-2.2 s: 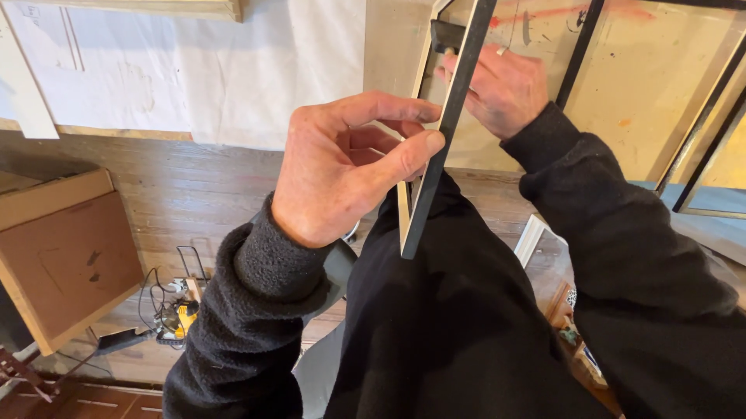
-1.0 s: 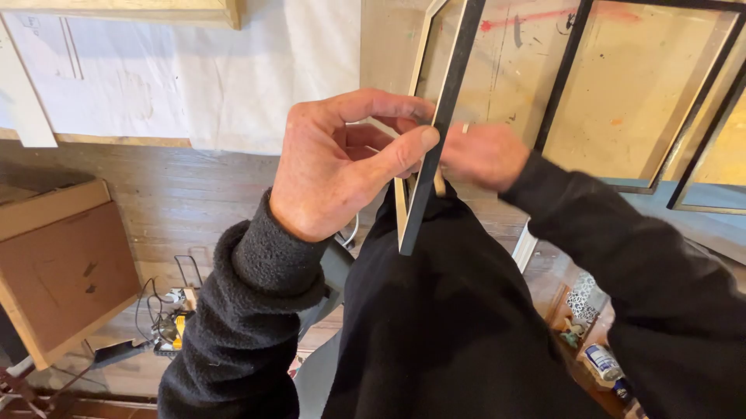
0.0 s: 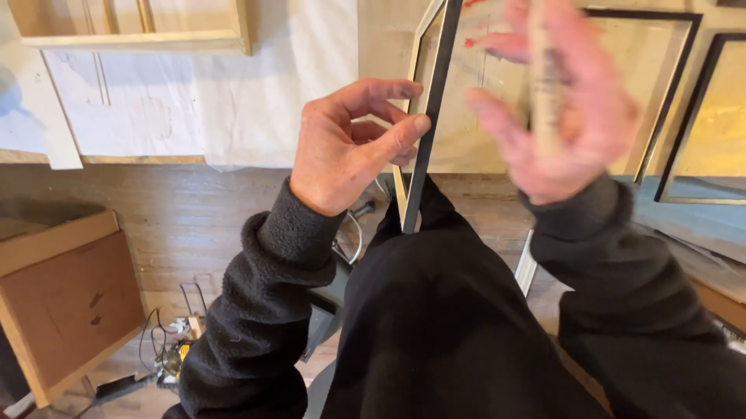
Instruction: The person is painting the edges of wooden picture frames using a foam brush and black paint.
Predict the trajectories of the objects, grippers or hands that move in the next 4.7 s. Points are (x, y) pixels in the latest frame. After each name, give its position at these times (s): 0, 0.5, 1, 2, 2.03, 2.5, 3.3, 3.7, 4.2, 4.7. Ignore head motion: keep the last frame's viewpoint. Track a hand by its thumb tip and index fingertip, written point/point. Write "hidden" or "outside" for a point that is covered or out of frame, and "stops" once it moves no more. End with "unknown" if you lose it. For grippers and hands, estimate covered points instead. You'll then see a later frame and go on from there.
wooden picture frame with black edges: (423, 99) (418, 119) (432, 122) (443, 137) (439, 138) (233, 219) (376, 153) (399, 171) stops
foam brush with wooden handle: (542, 52) (470, 36) outside outside outside (306, 108) (535, 205) (448, 234) (425, 231) (432, 224)
left hand: (420, 128)/(418, 95) (383, 220)/(389, 203) (403, 234)/(404, 221) (406, 249)/(408, 234) (402, 249)/(404, 233) (336, 246)/(326, 230) (376, 257)/(373, 245) (384, 262)/(379, 253) stops
right hand: (482, 94)/(556, 27) (422, 110)/(481, 31) outside outside outside (321, 101)/(311, 117) (539, 205)/(519, 199) (431, 249)/(432, 226) (411, 245)/(410, 229) (420, 252)/(417, 235)

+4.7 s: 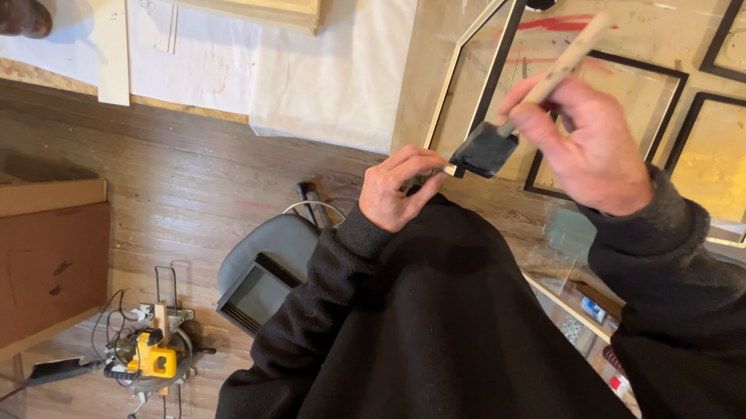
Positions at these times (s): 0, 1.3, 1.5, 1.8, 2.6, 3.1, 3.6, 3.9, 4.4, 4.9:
foam brush with wooden handle: (525, 105) (574, 15) outside (587, 29) (615, 31) (519, 132) outside (572, 15) outside outside
right hand: (509, 129)/(502, 122) (564, 6)/(559, 7) outside (604, 23)/(598, 25) (619, 28)/(613, 34) (512, 143)/(509, 134) outside (573, 17)/(565, 21) outside outside

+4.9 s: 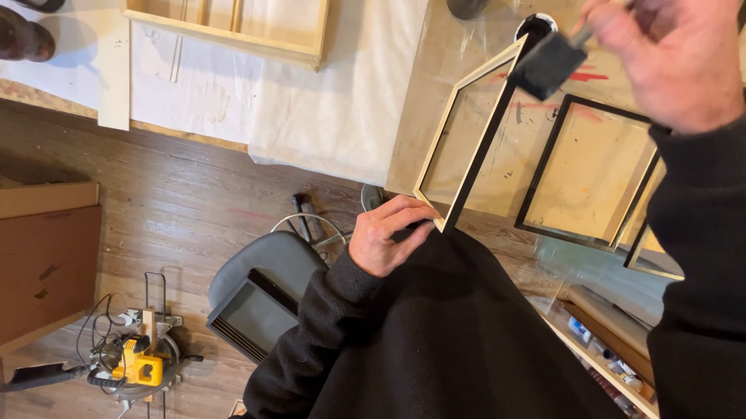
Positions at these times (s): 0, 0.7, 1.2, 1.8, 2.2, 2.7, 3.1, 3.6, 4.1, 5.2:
wooden picture frame with black edges: (470, 133) (470, 123) (475, 138) (451, 178) (460, 145) (466, 149) (469, 152) (465, 153) stops
foam brush with wooden handle: (589, 33) (531, 165) (529, 353) (618, 239) (545, 144) (540, 122) (541, 129) (538, 166) (487, 241) (494, 305)
left hand: (429, 226)/(434, 212) (430, 220)/(434, 207) (441, 224)/(443, 214) (465, 144)/(465, 124) (482, 91)/(482, 81) (482, 94)/(482, 79) (431, 256)/(433, 234) (435, 252)/(438, 242) (432, 251)/(435, 239) (435, 248)/(437, 236)
right hand: (615, 2)/(607, 21) (516, 163)/(523, 148) (506, 347)/(508, 332) (554, 257)/(609, 249) (467, 192)/(548, 145) (469, 171)/(543, 123) (471, 171)/(544, 127) (505, 174)/(547, 155) (486, 246)/(480, 232) (494, 307)/(475, 286)

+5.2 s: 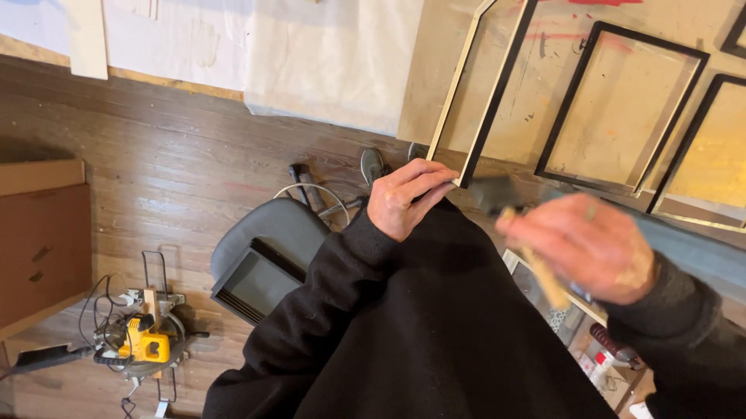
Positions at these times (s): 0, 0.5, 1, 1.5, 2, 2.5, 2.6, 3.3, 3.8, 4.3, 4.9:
wooden picture frame with black edges: (483, 79) (487, 75) (492, 75) (492, 70) (494, 67) (494, 69) (493, 67) (489, 68) (485, 72) (481, 79) (480, 73)
foam brush with wooden handle: (521, 239) (597, 163) (571, 80) (594, 16) outside outside outside outside (575, 26) (552, 96) (515, 201)
right hand: (519, 243)/(499, 217) (564, 194)/(554, 183) (570, 90)/(556, 91) (590, 8)/(580, 17) outside outside outside outside (555, 38)/(579, 14) (539, 120)/(554, 96) (507, 224)/(515, 193)

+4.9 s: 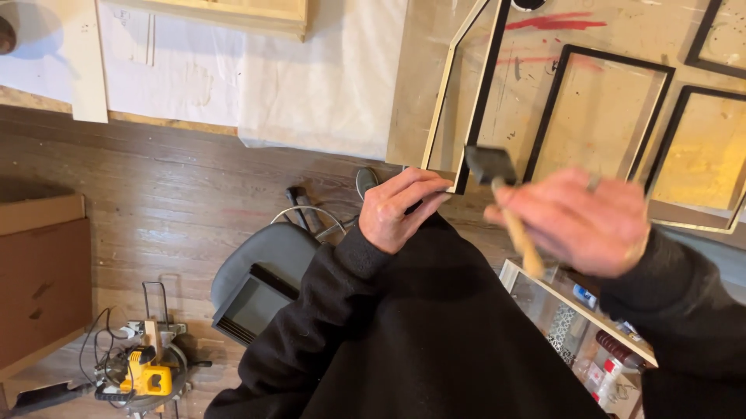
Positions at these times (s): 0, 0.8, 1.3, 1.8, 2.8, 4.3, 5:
wooden picture frame with black edges: (464, 91) (368, 106) (325, 49) outside (355, 42) (475, 47) (475, 63)
foam brush with wooden handle: (505, 207) (540, 191) (539, 127) (527, 33) outside (618, 72) (588, 96)
left hand: (446, 198)/(445, 181) (371, 64)/(362, 33) outside (408, 142)/(394, 113) (420, 172)/(411, 145) (461, 193)/(465, 173) (459, 203)/(461, 183)
right hand: (499, 229)/(504, 199) (443, 241)/(544, 198) (425, 177)/(538, 131) (403, 106)/(521, 28) outside (614, 73)/(591, 66) (576, 111)/(559, 95)

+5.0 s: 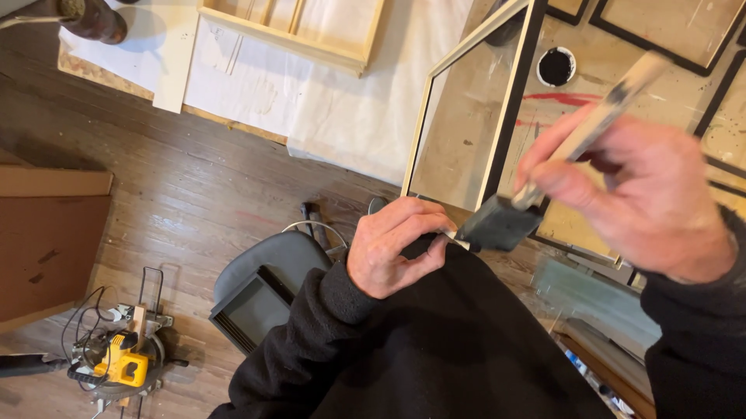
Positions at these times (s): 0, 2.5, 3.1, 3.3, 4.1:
wooden picture frame with black edges: (473, 126) (463, 141) (462, 109) (454, 87) (423, 122)
foam brush with wooden handle: (554, 169) hidden (587, 326) (688, 269) (529, 149)
left hand: (444, 239)/(447, 221) (442, 268)/(448, 255) (453, 232)/(459, 212) (456, 198)/(463, 172) (431, 88)/(426, 59)

